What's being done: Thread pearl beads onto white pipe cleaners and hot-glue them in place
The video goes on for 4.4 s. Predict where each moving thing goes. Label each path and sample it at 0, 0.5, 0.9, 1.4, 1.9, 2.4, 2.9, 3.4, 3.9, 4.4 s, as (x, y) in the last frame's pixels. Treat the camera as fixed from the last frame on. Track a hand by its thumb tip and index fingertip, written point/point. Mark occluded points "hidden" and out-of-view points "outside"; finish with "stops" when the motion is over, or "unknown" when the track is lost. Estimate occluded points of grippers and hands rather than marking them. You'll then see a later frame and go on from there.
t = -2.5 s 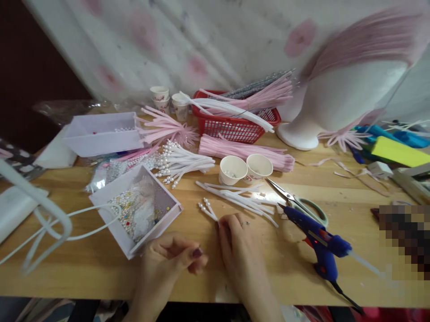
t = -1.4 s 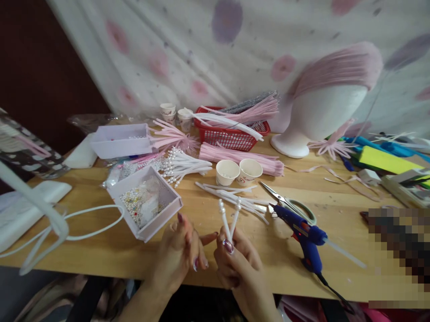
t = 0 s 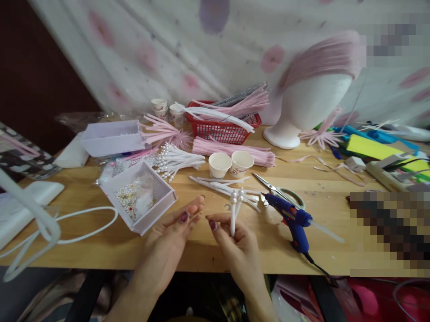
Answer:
pair of pearl-tipped white pipe cleaners: (234, 216) (205, 213) (177, 151) (182, 162) hidden hidden hidden hidden hidden hidden
pair of short white pipe cleaners: hidden hidden hidden hidden (221, 189) (214, 191) (209, 200) (227, 220) (241, 219) (240, 225)
left hand: (191, 212)/(195, 207) (217, 211)/(212, 195) (169, 135)/(158, 130) (180, 172)/(183, 161) (203, 191)/(216, 179) (202, 196)/(210, 193) (191, 200)/(202, 195) (207, 236)/(211, 222) (221, 247)/(215, 247) (223, 261)/(221, 258)
right hand: (210, 220)/(207, 226) (214, 229)/(196, 222) (230, 209)/(224, 215) (241, 196)/(231, 194) (236, 193)/(226, 193) (230, 194)/(217, 191) (219, 210)/(213, 208) (216, 225)/(210, 218) (218, 228)/(231, 240) (214, 238)/(237, 249)

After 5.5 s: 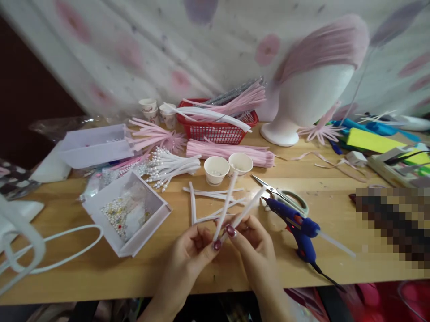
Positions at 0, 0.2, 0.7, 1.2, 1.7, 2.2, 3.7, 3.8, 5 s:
pair of short white pipe cleaners: (230, 221) (243, 215) (246, 210) (249, 209) (258, 209) (232, 208) (213, 199) (218, 201) (204, 208)
large pearl bead: hidden hidden hidden hidden hidden (195, 184) (196, 191) (196, 191) (190, 211)
left hand: (225, 239)/(214, 245) (231, 240)/(223, 241) (241, 167)/(249, 175) unknown
right hand: (227, 226)/(228, 228) (236, 214)/(237, 218) (250, 211)/(234, 213) (253, 207)/(237, 218) (256, 205)/(241, 214) (225, 202)/(231, 239) (212, 195)/(207, 199) (217, 192)/(213, 199) (202, 206)/(201, 229)

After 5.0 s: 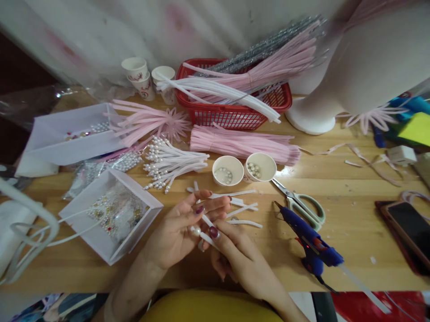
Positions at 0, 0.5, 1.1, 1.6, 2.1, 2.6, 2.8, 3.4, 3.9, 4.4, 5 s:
pair of short white pipe cleaners: (212, 234) (219, 242) (254, 239) (247, 234) (248, 233) (250, 229) (251, 231) (258, 233) (255, 229) (266, 227) (228, 228)
large pearl bead: (196, 231) (217, 226) (241, 222) (237, 216) (236, 219) (238, 217) (239, 217) (246, 220) (243, 216) (256, 212) (214, 213)
large pearl bead: (199, 203) (211, 220) (252, 215) (250, 216) (250, 218) (251, 216) (253, 217) (260, 219) (257, 215) (270, 213) (231, 212)
left hand: (209, 211)/(209, 197) (226, 227)/(231, 205) (245, 214)/(244, 201) (233, 185)/(241, 179) (245, 180)/(240, 182) (233, 186)/(238, 193) (242, 185)/(240, 190) (235, 191)/(236, 198) (234, 192)/(238, 202) (247, 172)/(251, 168) (200, 192)/(203, 200)
right hand: (209, 228)/(207, 252) (217, 233)/(205, 247) (246, 225)/(231, 227) (242, 222)/(226, 228) (247, 226)/(230, 234) (247, 221)/(234, 231) (249, 223)/(235, 233) (255, 226)/(243, 237) (252, 222)/(242, 236) (265, 221)/(245, 226) (218, 220)/(211, 230)

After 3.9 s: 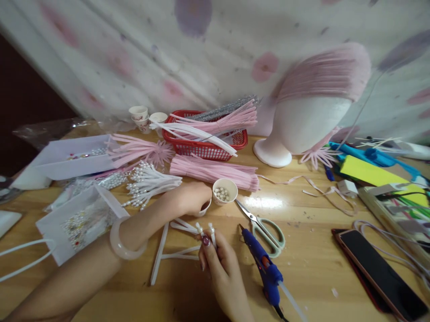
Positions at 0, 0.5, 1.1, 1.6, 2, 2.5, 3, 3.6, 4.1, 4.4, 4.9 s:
pair of short white pipe cleaners: (209, 243) (215, 239) (182, 239) (182, 237) (186, 227) (189, 232) (193, 234) (192, 234) (182, 236) stops
large pearl bead: (201, 231) (208, 226) (174, 226) (174, 227) (186, 212) hidden hidden hidden hidden hidden hidden
large pearl bead: (212, 231) (220, 226) (187, 225) (189, 224) (192, 216) (192, 223) (196, 225) (192, 227) (186, 223) (184, 226) (182, 235)
left hand: (197, 209)/(200, 219) (199, 189)/(203, 186) (162, 204)/(166, 214) (161, 207)/(165, 215) (163, 212)/(160, 225) (165, 211)/(165, 228) (169, 211)/(167, 228) (167, 207)/(167, 230) (167, 221)/(163, 244) (170, 219)/(164, 246) (175, 216)/(169, 247)
right hand: (205, 236)/(199, 252) (211, 232)/(200, 240) (175, 230)/(169, 242) (175, 231)/(173, 252) (175, 221)/(175, 233) (174, 229)/(170, 236) (177, 230)/(172, 234) (177, 232)/(176, 241) (169, 233)/(173, 249) (168, 234)/(172, 254) (172, 235)/(172, 257)

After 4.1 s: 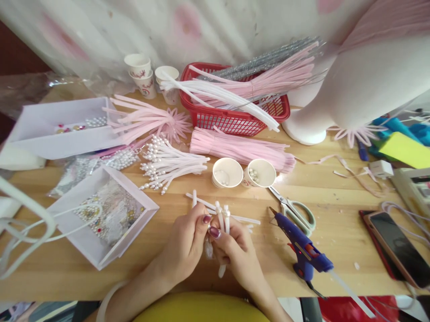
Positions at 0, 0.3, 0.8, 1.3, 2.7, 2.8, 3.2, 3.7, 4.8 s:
pair of short white pipe cleaners: (224, 228) (226, 230) (225, 232) (225, 231) (242, 251) (243, 252) (241, 246) (241, 241) (248, 240)
large pearl bead: (227, 214) (228, 219) (227, 229) (227, 229) (246, 255) (248, 256) (243, 249) (242, 243) (250, 243)
left hand: (207, 213)/(201, 235) (211, 212)/(205, 239) (216, 208)/(212, 241) (212, 207)/(207, 238) (216, 207)/(206, 236) (216, 208)/(205, 236) (219, 207)/(206, 233) (218, 209)/(212, 231) (216, 224)/(207, 228)
right hand: (210, 226)/(216, 242) (212, 229)/(219, 250) (216, 229)/(218, 252) (213, 228)/(215, 247) (220, 237)/(209, 228) (220, 237)/(210, 231) (219, 234)/(214, 232) (225, 228)/(217, 226) (225, 227)/(221, 226)

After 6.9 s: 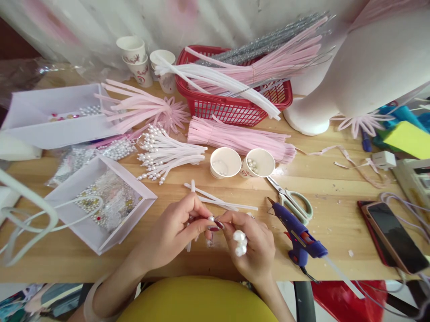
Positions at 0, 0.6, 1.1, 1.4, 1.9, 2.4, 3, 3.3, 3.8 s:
pair of short white pipe cleaners: (240, 244) (236, 249) (241, 246) (250, 237) (225, 224) (230, 229) (228, 226) (225, 216) (212, 230)
large pearl bead: hidden hidden hidden hidden (214, 214) (211, 217) (210, 217) (212, 207) (202, 224)
large pearl bead: (241, 249) (236, 254) (241, 251) (252, 241) (228, 212) (247, 226) (238, 215) (231, 199) (207, 217)
small pearl bead: (212, 218) (213, 218) (213, 218) (201, 213) (198, 207) (199, 210) (204, 214) (208, 202) (197, 221)
left hand: (214, 218)/(206, 223) (215, 212)/(205, 230) (207, 220)/(212, 220) (201, 211)/(200, 216) (203, 208)/(195, 208) (205, 213)/(198, 212) (205, 213)/(202, 215) (200, 196)/(198, 201) (195, 195)/(195, 191)
right hand: (226, 223)/(217, 224) (227, 220)/(215, 223) (229, 222)/(220, 223) (228, 220)/(224, 225) (222, 222)/(221, 236) (219, 221)/(222, 237) (217, 219)/(217, 230) (225, 211)/(221, 221) (213, 220)/(217, 239)

